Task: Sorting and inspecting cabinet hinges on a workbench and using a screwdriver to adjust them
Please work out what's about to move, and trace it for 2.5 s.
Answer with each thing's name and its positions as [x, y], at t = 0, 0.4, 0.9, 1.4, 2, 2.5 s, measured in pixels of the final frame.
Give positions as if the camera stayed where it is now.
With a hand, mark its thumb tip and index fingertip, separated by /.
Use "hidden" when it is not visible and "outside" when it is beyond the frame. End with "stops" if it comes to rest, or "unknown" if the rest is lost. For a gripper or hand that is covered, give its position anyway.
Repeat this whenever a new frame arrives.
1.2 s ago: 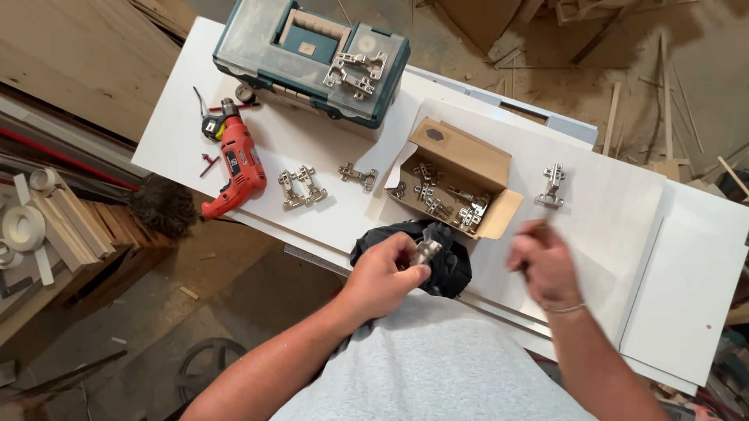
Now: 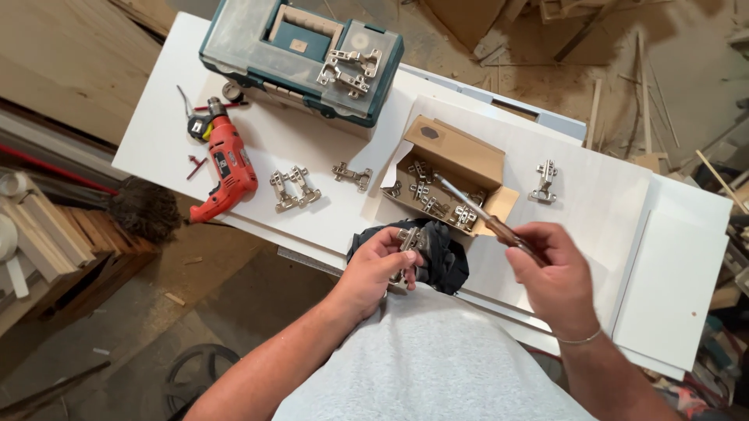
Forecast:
metal cabinet hinge: [407, 248] [392, 230] [385, 219] [386, 215] [382, 209] [382, 209]
screwdriver with brown handle: [494, 225] [483, 231] [450, 248] [432, 238] [443, 237] [444, 237]
left hand: [413, 255]/[412, 242] [396, 238]/[397, 228] [389, 229]/[391, 217] [388, 225]/[392, 210] [384, 219]/[386, 209] [384, 220]/[385, 205]
right hand: [508, 250]/[517, 229] [511, 256]/[523, 238] [469, 272]/[482, 256] [447, 269]/[453, 254] [457, 264]/[487, 263] [459, 267]/[484, 246]

